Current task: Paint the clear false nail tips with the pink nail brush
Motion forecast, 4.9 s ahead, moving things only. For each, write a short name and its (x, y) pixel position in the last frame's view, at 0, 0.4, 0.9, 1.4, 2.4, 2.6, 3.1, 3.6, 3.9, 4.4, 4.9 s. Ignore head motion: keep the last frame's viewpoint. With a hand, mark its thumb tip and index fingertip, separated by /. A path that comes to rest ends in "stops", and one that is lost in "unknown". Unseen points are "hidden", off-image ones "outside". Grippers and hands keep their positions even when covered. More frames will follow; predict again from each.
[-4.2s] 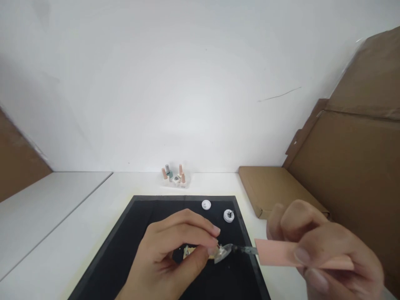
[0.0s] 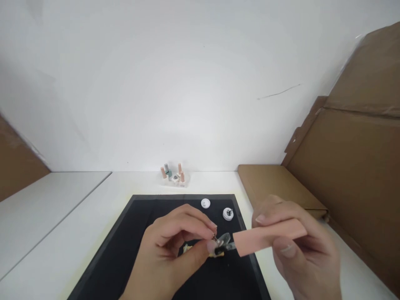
pink nail polish brush: (262, 238) (266, 231) (270, 239) (265, 236) (267, 238) (268, 234) (273, 236) (266, 242) (270, 237) (271, 250) (271, 239)
clear false nail tip on metal stand: (221, 242) (215, 253) (211, 243) (210, 245) (214, 248) (211, 254) (211, 242) (219, 240) (215, 251) (221, 243) (217, 258)
left hand: (228, 240)/(232, 242) (231, 251)/(225, 253) (228, 243)/(219, 243) (231, 248)/(219, 245) (228, 244)/(223, 246) (228, 247)/(220, 252) (222, 238)/(221, 243) (215, 234)/(233, 247) (210, 240)/(229, 258) (214, 237)/(232, 249) (208, 246)/(229, 262)
right hand: (292, 240)/(273, 229) (299, 232)/(278, 223) (305, 243)/(281, 228) (298, 240)/(277, 225) (299, 244)/(278, 226) (297, 239)/(279, 225) (304, 238)/(283, 222) (300, 258)/(278, 236) (297, 242)/(280, 225) (301, 268)/(278, 239) (295, 248)/(278, 227)

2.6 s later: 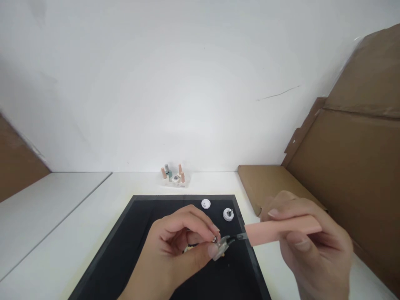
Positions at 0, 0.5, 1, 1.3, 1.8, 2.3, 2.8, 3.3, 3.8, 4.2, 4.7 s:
pink nail polish brush: (275, 230) (279, 232) (273, 237) (277, 232) (278, 244) (278, 235) (279, 233) (276, 238) (280, 234) (280, 238) (276, 235)
clear false nail tip on metal stand: (221, 249) (218, 239) (227, 236) (223, 247) (229, 239) (225, 254) (216, 240) (228, 234) (216, 236) (222, 226) (224, 226)
left hand: (237, 242)/(229, 247) (228, 235)/(230, 239) (222, 231)/(241, 243) (217, 236)/(237, 252) (220, 234)/(240, 245) (216, 243)/(237, 256) (241, 239)/(227, 244) (253, 239)/(239, 235) (239, 242)/(225, 240) (242, 232)/(232, 228) (248, 236)/(234, 229)
right hand: (303, 233)/(285, 222) (309, 233)/(288, 219) (306, 250)/(284, 232) (303, 236)/(285, 221) (308, 259)/(284, 234) (301, 241)/(284, 223) (309, 237)/(291, 223) (300, 249)/(284, 231) (305, 240)/(289, 223) (307, 249)/(290, 226) (293, 249)/(280, 227)

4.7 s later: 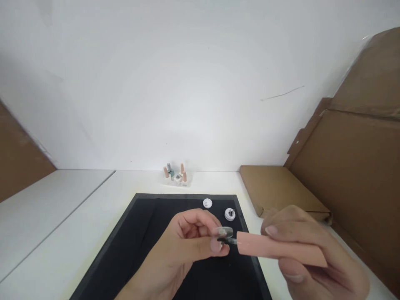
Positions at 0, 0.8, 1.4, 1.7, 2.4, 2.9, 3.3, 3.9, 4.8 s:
pink nail polish brush: (273, 247) (276, 250) (275, 249) (279, 249) (278, 247) (278, 250) (280, 253) (280, 250) (273, 250)
clear false nail tip on metal stand: (222, 233) (204, 234) (205, 242) (204, 239) (205, 243) (211, 251) (213, 253) (213, 261) (224, 247)
left hand: (245, 244)/(232, 237) (228, 245)/(212, 239) (230, 255)/(216, 246) (225, 247)/(213, 242) (229, 249)/(217, 247) (235, 253)/(223, 251) (234, 252)/(223, 251) (232, 257)/(222, 257) (231, 245)/(236, 247)
right hand: (290, 265)/(278, 238) (312, 278)/(289, 240) (304, 266)/(287, 237) (307, 265)/(291, 239) (303, 265)/(289, 236) (306, 267)/(285, 237) (314, 269)/(290, 243) (312, 259)/(290, 240) (302, 270)/(282, 241)

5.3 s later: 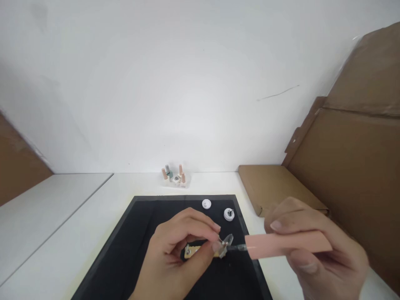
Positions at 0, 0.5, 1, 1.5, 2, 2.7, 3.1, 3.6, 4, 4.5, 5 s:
pink nail polish brush: (279, 245) (280, 241) (279, 245) (283, 248) (281, 241) (279, 252) (281, 245) (280, 236) (258, 223) (260, 220) (251, 225)
clear false nail tip on metal stand: (225, 245) (225, 254) (230, 248) (230, 248) (227, 259) (229, 244) (226, 256) (221, 249) (215, 222) (213, 219) (205, 219)
left hand: (224, 239)/(241, 247) (220, 244)/(240, 259) (223, 240)/(243, 250) (220, 242)/(241, 253) (219, 246)/(240, 259) (219, 237)/(239, 246) (217, 245)/(239, 262) (220, 238)/(236, 252) (228, 223)/(230, 225) (235, 226)/(227, 223) (230, 227)/(222, 225)
right hand: (309, 257)/(287, 235) (307, 249)/(289, 232) (306, 257)/(286, 236) (313, 260)/(290, 239) (306, 246)/(289, 232) (310, 268)/(287, 242) (308, 259)/(287, 235) (307, 240)/(291, 226) (278, 225)/(270, 217) (280, 224)/(272, 212) (269, 227)/(263, 220)

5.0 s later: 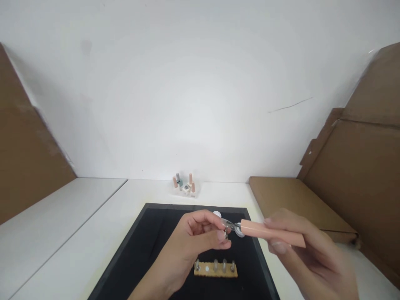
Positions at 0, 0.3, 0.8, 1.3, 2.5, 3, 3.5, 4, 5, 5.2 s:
pink nail polish brush: (266, 232) (266, 238) (270, 238) (267, 230) (274, 233) (277, 234) (276, 234) (274, 235) (278, 236) (277, 238)
clear false nail tip on metal stand: (227, 225) (223, 227) (224, 229) (225, 228) (225, 226) (227, 227) (228, 229) (235, 233) (232, 230) (235, 229)
left hand: (249, 233)/(241, 231) (247, 235)/(239, 234) (246, 236)/(239, 234) (244, 234)/(239, 234) (243, 233)/(238, 233) (244, 234)/(238, 234) (248, 237)/(242, 236) (253, 242)/(248, 241) (250, 237)/(244, 235) (252, 238)/(246, 235)
right hand: (282, 236)/(277, 229) (284, 244)/(280, 234) (287, 245)/(283, 236) (289, 236)/(280, 225) (295, 236)/(284, 230) (299, 238)/(288, 231) (299, 241)/(289, 232) (293, 242)/(285, 235) (297, 241)/(289, 236) (293, 243)/(286, 239)

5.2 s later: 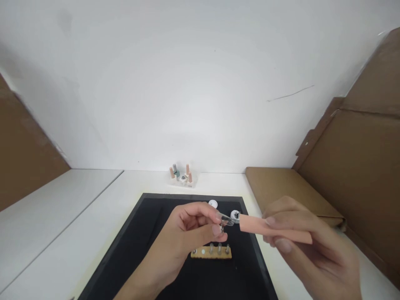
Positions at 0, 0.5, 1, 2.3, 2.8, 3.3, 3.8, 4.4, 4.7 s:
pink nail polish brush: (269, 228) (277, 230) (264, 227) (267, 230) (273, 230) (273, 230) (270, 231) (266, 226) (258, 223)
clear false nail tip on metal stand: (224, 219) (221, 216) (227, 215) (223, 212) (215, 211) (215, 220) (215, 221) (217, 231) (210, 229)
left hand: (243, 228)/(236, 225) (238, 222)/(233, 222) (246, 222)/(241, 223) (238, 218)/(235, 219) (230, 216)/(225, 217) (230, 218)/(227, 220) (232, 221)/(229, 220) (238, 235)/(231, 233) (234, 233)/(225, 232)
right hand: (286, 234)/(279, 230) (292, 233)/(286, 234) (284, 229)/(273, 231) (287, 230)/(276, 235) (290, 233)/(277, 234) (291, 230)/(284, 235) (294, 237)/(283, 233) (289, 226)/(281, 222) (279, 224)/(271, 223)

